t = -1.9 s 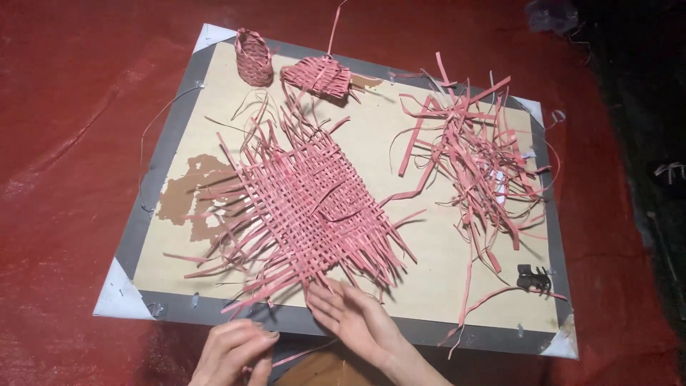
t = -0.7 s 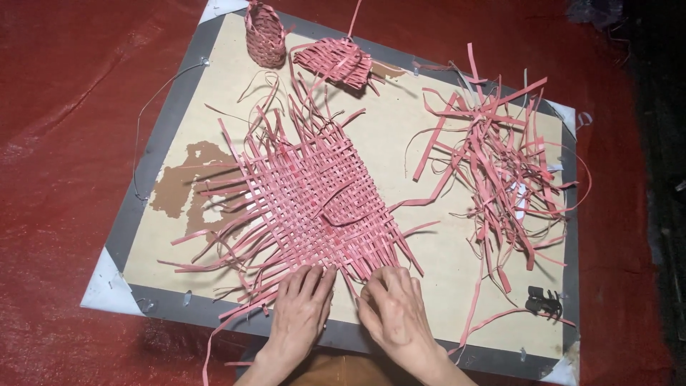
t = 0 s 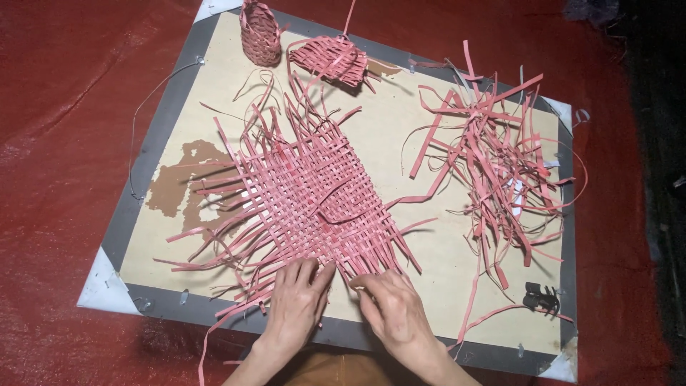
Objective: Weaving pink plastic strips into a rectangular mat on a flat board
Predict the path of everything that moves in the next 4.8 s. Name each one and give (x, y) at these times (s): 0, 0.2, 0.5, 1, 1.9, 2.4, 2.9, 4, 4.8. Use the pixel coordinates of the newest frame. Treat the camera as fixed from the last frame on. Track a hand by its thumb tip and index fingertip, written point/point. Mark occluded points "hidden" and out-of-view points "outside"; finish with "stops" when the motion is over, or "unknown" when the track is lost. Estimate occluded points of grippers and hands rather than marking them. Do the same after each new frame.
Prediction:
left hand: (324, 285)/(332, 262) (327, 285)/(332, 262) (332, 278)/(330, 263) (332, 286)/(329, 258) (337, 287)/(329, 256) (337, 285)/(328, 260) (335, 285)/(328, 257) (294, 312)/(296, 297) (306, 291)/(307, 277)
right hand: (359, 293)/(353, 285) (349, 283)/(340, 285) (345, 293)/(335, 276) (345, 248)/(344, 247) (338, 259)/(336, 250) (337, 257)/(335, 255) (335, 256)/(332, 253) (331, 305)/(339, 295) (331, 295)/(338, 293)

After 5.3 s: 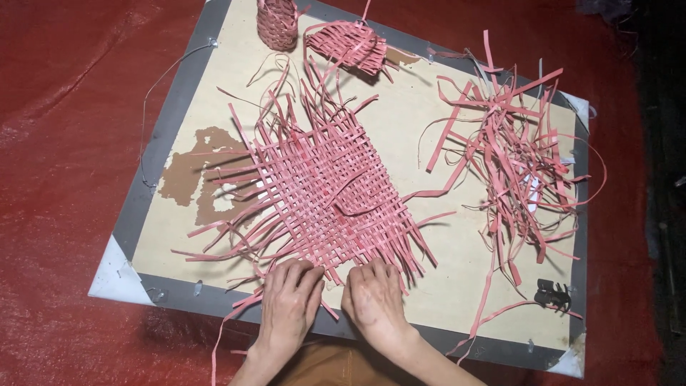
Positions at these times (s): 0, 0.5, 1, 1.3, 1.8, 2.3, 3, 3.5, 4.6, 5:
right hand: (350, 286)/(355, 287) (354, 285)/(350, 277) (349, 279)/(342, 269) (339, 275)/(341, 264) (327, 249)/(338, 251) (319, 247)/(327, 247) (350, 271)/(350, 269) (329, 262)/(334, 257) (327, 258)/(331, 248) (328, 264)/(333, 261)

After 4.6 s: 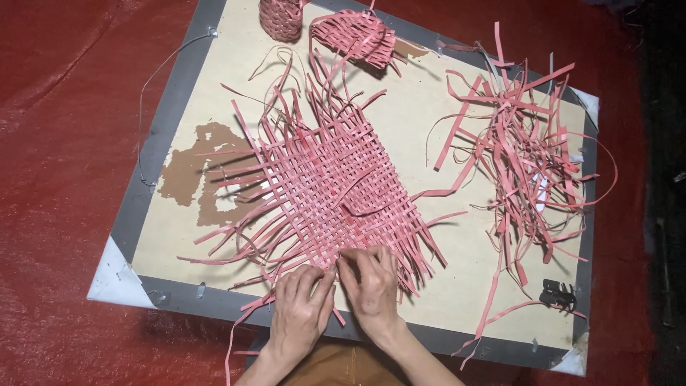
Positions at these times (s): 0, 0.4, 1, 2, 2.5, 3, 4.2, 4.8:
left hand: (332, 288)/(332, 271) (333, 288)/(333, 270) (333, 289)/(332, 270) (324, 278)/(326, 257) (326, 266)/(325, 263) (326, 256)/(326, 261) stops
right hand: (337, 262)/(342, 252) (339, 268)/(343, 264) (334, 264)/(338, 260) (338, 262)/(341, 266) (346, 270)/(347, 268) (358, 275)/(355, 274) (343, 268)/(344, 268) (341, 265)/(342, 263)

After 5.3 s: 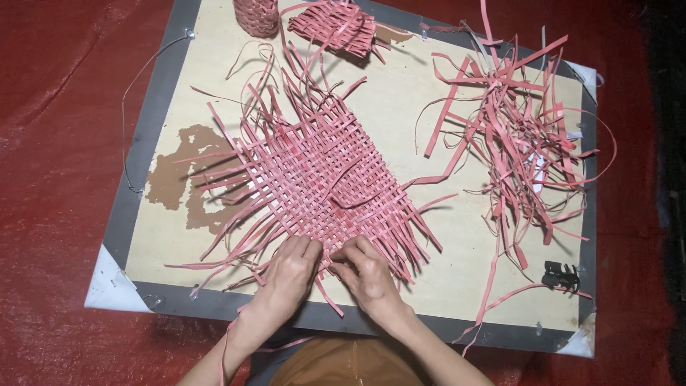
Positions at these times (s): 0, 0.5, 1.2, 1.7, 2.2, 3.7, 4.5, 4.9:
pink woven mat with loose strip ends: (323, 186) (323, 181) (321, 180) (321, 182) (318, 180) (322, 182) (322, 184) (317, 200)
left hand: (305, 259)/(314, 257) (308, 258)/(313, 257) (313, 252)/(313, 256) (313, 253)/(315, 252) (315, 251)/(315, 253) (316, 253)/(317, 251) (317, 256)/(317, 254) (319, 314)/(325, 300)
right hand: (332, 267)/(332, 256) (328, 263)/(328, 255) (336, 256)/(333, 247) (333, 257)/(345, 242) (331, 266)/(342, 240) (326, 251)/(334, 220) (332, 266)/(342, 239) (376, 247)/(381, 248)

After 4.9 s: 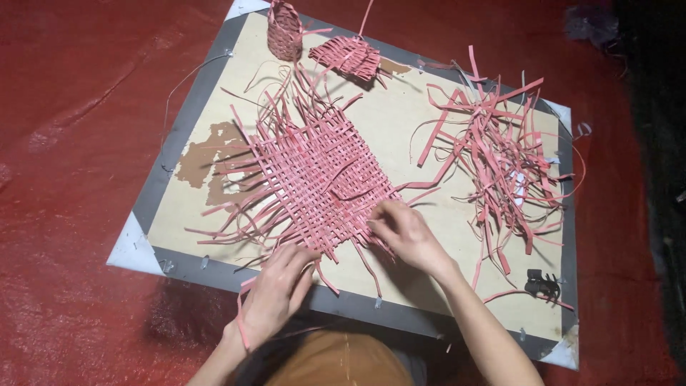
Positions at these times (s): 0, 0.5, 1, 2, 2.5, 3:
pink woven mat with loose strip ends: (320, 182) (325, 195) (309, 190) (295, 184) stops
left hand: (315, 270)/(321, 261) (312, 300)/(300, 269) (280, 265)/(283, 258) (277, 279)/(282, 261) (315, 261)/(313, 247) (312, 275)/(307, 258)
right hand: (369, 225)/(372, 227) (413, 273)/(418, 251) (361, 306)/(361, 268) (310, 173)/(314, 149) (327, 266)/(328, 250) (312, 276)/(315, 248)

